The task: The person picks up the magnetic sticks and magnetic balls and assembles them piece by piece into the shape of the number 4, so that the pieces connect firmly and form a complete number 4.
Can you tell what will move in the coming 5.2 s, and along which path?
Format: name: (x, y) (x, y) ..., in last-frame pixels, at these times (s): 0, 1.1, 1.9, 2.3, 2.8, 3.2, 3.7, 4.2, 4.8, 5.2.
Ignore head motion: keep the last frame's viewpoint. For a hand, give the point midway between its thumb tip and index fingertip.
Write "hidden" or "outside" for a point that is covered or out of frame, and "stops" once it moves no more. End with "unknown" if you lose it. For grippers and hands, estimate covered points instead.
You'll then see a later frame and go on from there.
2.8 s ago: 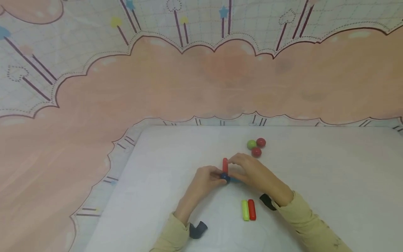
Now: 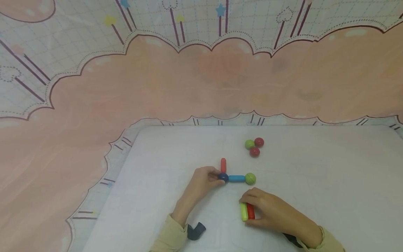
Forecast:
yellow-green magnetic stick: (244, 211) (243, 201) (245, 186) (246, 179) (247, 171) (249, 167) stops
right hand: (238, 214) (238, 203) (240, 188) (241, 181) (243, 173) (244, 168) stops

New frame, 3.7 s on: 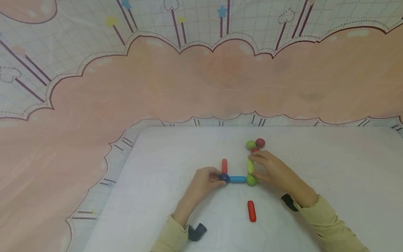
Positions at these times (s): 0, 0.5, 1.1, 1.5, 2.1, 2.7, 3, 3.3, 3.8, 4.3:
right hand: (247, 167) (246, 167) (247, 167) (246, 167) (246, 167) (247, 161) (248, 158) stops

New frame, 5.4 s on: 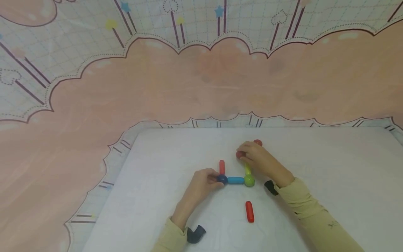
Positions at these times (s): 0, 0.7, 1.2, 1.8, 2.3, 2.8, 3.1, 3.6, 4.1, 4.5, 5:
red magnetic ball: (240, 155) (231, 150) (227, 150) (225, 152) (224, 153) stops
left hand: (218, 181) (219, 179) (220, 179) (220, 179) (220, 179) (220, 179) (220, 179) (219, 177) (226, 174) (237, 175) (245, 176)
right hand: (234, 156) (225, 152) (221, 152) (219, 152) (217, 154) (216, 154) (216, 155) (220, 151) (232, 144) (239, 142) (241, 144)

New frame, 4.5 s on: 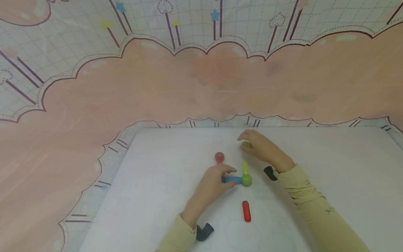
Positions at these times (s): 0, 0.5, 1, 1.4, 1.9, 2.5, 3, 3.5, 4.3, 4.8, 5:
green magnetic ball: (246, 145) (246, 146) (244, 148) (243, 149) (243, 149) (244, 152) (244, 155) stops
left hand: (233, 177) (241, 178) stops
right hand: (236, 144) (238, 146) (239, 148) (239, 148) (238, 148) (239, 151) (240, 153) (238, 155) (236, 155) (238, 156) (240, 158)

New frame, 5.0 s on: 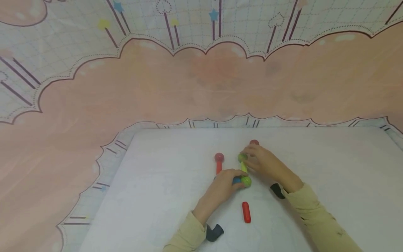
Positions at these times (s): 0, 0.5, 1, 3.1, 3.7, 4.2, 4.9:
red magnetic stick: (246, 212) (246, 212) (246, 212) (246, 211) (246, 207) (248, 200) (248, 197)
right hand: (239, 159) (242, 165) (247, 172) (240, 213) (242, 209) (243, 202) (244, 197)

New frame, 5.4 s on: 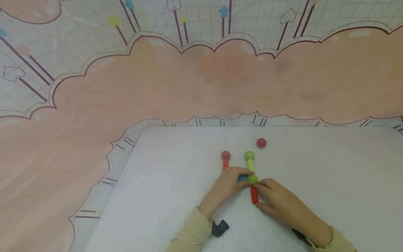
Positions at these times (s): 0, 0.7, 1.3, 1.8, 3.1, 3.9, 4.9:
right hand: (251, 195) (252, 192) (255, 178) (257, 168) (255, 152) (255, 149) (257, 145)

